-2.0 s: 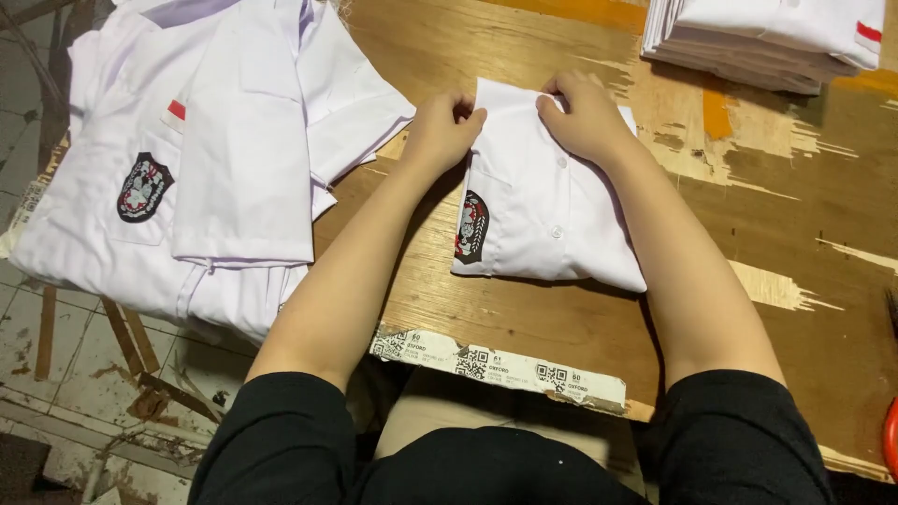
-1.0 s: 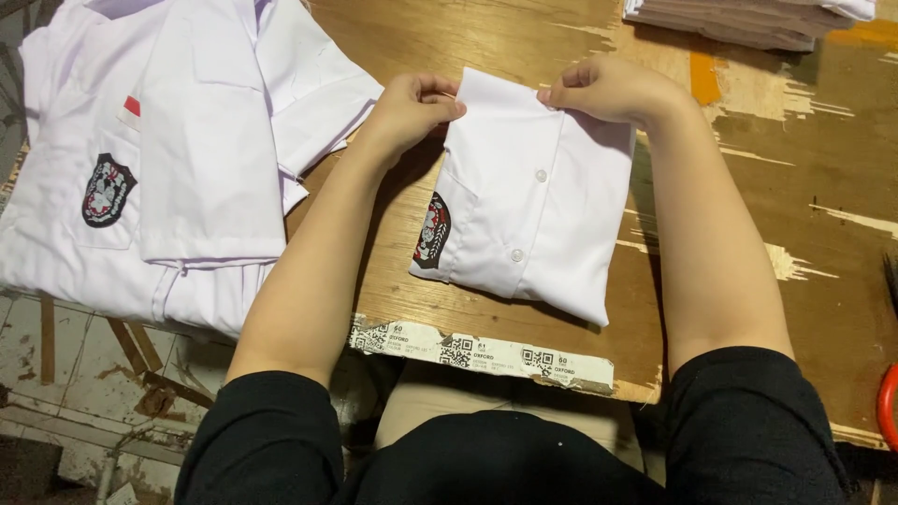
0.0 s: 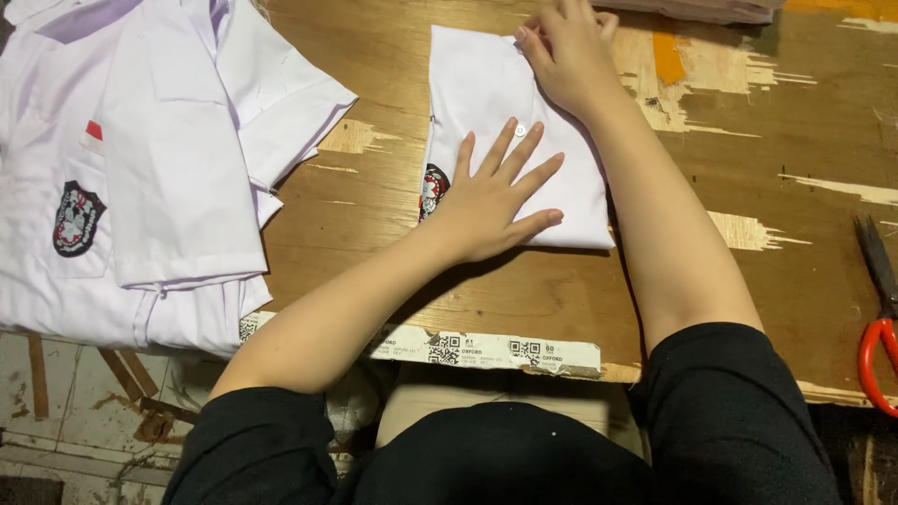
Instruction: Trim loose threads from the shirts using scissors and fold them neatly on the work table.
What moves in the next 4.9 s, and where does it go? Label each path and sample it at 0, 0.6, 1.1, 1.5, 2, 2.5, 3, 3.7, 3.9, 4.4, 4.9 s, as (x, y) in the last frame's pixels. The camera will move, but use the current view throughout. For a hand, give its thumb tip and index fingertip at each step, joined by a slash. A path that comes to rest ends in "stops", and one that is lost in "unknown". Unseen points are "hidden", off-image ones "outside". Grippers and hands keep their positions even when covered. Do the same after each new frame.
left hand: (557, 207)/(559, 150) (451, 105)/(433, 137) (451, 127)/(421, 142) (446, 158)/(425, 164) (436, 102)/(433, 111) (436, 76)/(432, 89) (432, 38)/(431, 53) (433, 34)/(434, 41) (432, 37)/(431, 42) (463, 21)/(447, 24) (489, 71)/(459, 32)
right hand: (526, 25)/(528, 35) (594, 181)/(623, 211) (606, 190)/(611, 209) (605, 219)/(624, 221) (596, 120)/(606, 132) (614, 75)/(615, 98) (593, 48)/(600, 56) (589, 42)/(591, 52) (587, 42)/(592, 52) (606, 11)/outside (530, 67)/(551, 32)

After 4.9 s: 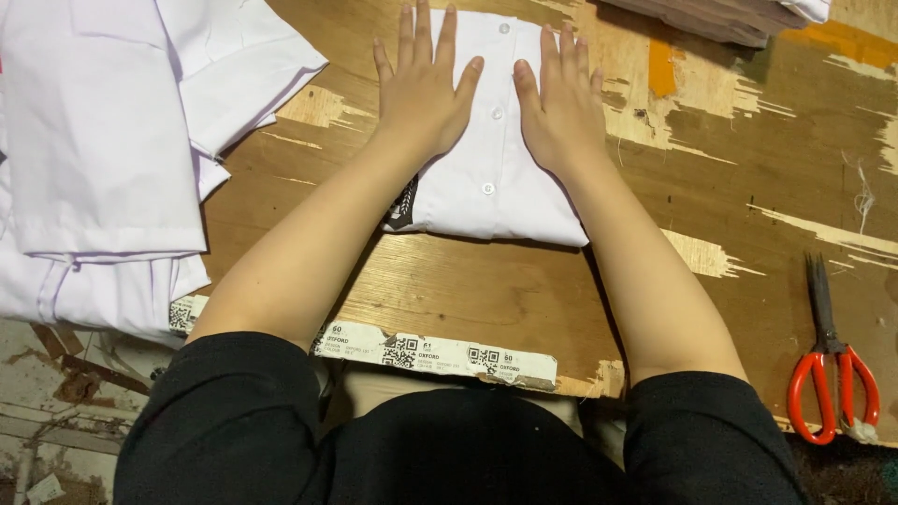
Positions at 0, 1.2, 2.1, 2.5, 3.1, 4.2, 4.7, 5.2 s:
white uniform shirt with badge: (488, 129) (492, 125) (496, 131) (495, 144) (495, 147) (514, 143) (590, 166) (589, 176)
left hand: (478, 59)/(449, 8) (508, 103)/(516, 51) (508, 266)/(509, 192) (481, 263)/(488, 206) (481, 263)/(483, 205) (461, 128)/(455, 148) (742, 187)/(669, 205) (512, 191)/(502, 166)
right hand: (522, 63)/(548, 26) (513, 89)/(537, 45) (587, 255)/(587, 257) (579, 253)/(572, 242) (581, 238)/(575, 239) (500, 199)/(518, 143) (804, 163)/(770, 148) (657, 222)/(676, 235)

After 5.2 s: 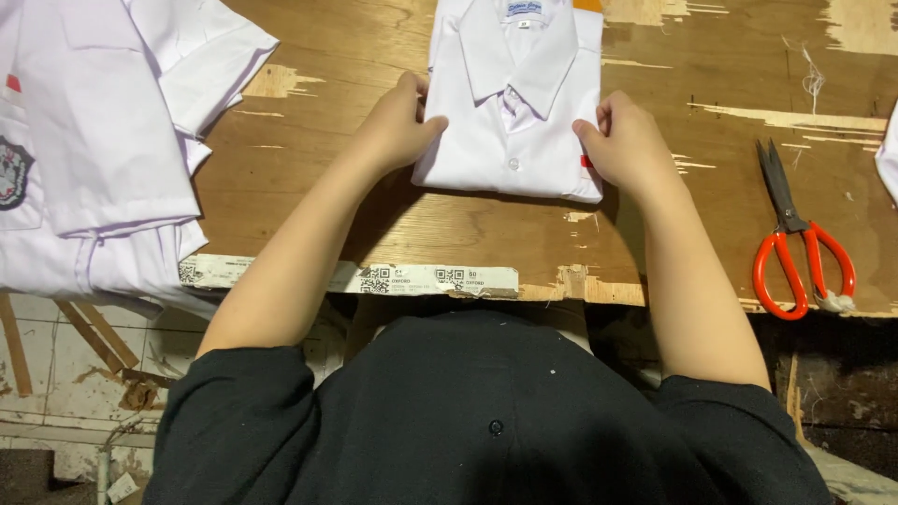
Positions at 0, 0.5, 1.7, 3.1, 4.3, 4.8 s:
white uniform shirt with badge: (514, 95) (503, 122) (499, 113) (494, 109) (512, 100) (508, 102)
left hand: (441, 119)/(432, 100) (434, 53)/(433, 35) (423, 11)/(404, 37) (427, 60)/(419, 71) (434, 84)/(428, 98) (426, 73)/(423, 82)
right hand: (581, 125)/(599, 132) (574, 60)/(571, 55) (606, 38)/(610, 47) (575, 95)/(578, 106) (596, 85)/(591, 95) (595, 101)/(590, 107)

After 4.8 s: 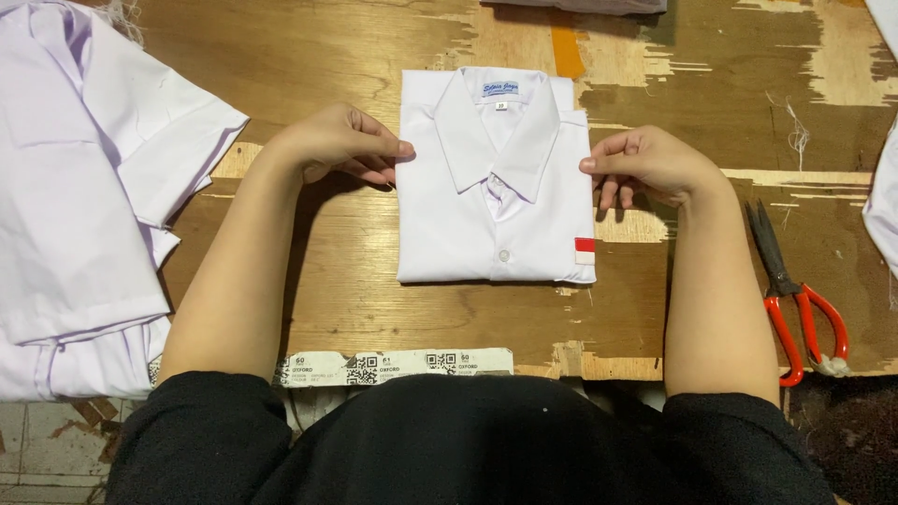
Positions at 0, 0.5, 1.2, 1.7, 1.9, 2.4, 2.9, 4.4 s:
left hand: (409, 155)/(406, 158) (415, 168)/(405, 177) (411, 229)/(407, 227) (407, 252)/(402, 227) (410, 249)/(409, 236) (405, 256)/(397, 226) (485, 93)/(481, 64) (467, 56)/(443, 80)
right hand: (585, 174)/(579, 176) (584, 194)/(579, 195) (583, 215)/(578, 221) (601, 264)/(594, 246) (579, 276)/(585, 250) (578, 282)/(592, 255) (517, 101)/(510, 66) (532, 65)/(550, 105)

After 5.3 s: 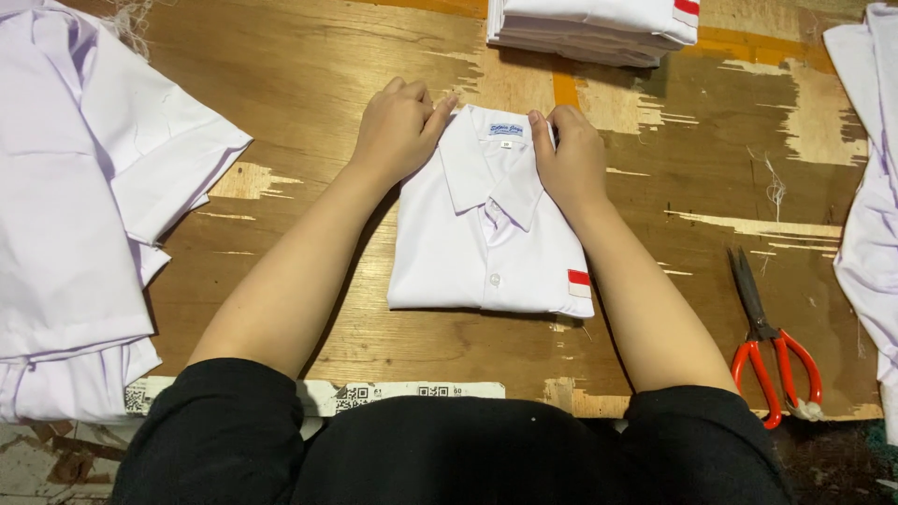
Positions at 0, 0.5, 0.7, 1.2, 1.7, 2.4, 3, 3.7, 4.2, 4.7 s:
white uniform shirt with badge: (492, 212) (494, 209) (492, 212) (491, 214) (490, 216) (488, 211) (491, 211) (585, 67) outside outside
left hand: (454, 98)/(425, 140) (467, 91)/(451, 107) (510, 161)/(515, 137) (502, 159)/(509, 135) (500, 145)/(488, 112) (411, 141)/(403, 144) (417, 185)/(399, 194) (486, 48)/(496, 27) outside outside
right hand: (536, 115)/(550, 142) (534, 115)/(552, 143) (533, 118)/(550, 142) (421, 334)/(419, 264) (504, 307)/(529, 248) (568, 159)/(572, 170) (560, 229)/(575, 222) (677, 126)/(681, 77) outside outside

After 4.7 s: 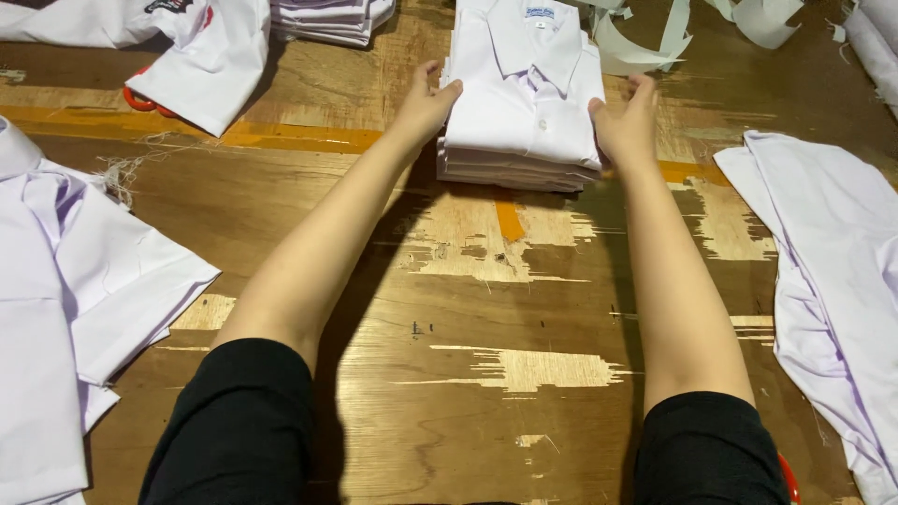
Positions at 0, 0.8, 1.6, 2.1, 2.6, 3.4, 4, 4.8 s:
white uniform shirt with badge: (523, 81) (516, 101) (509, 100) (509, 100) (509, 100) (509, 100) hidden hidden
white uniform shirt with badge: (56, 320) (56, 320) (56, 320) (56, 320) outside outside (263, 470) (325, 450)
left hand: (461, 86)/(439, 64) (454, 153)/(444, 132) (472, 215)/(465, 160) (15, 401)/outside outside outside outside/(88, 479) outside
right hand: (593, 99)/(624, 76) (498, 60)/(511, 47) (516, 107)/(545, 73) (160, 358)/(160, 278) outside (231, 215)/(245, 216) (529, 340)/(527, 315) outside

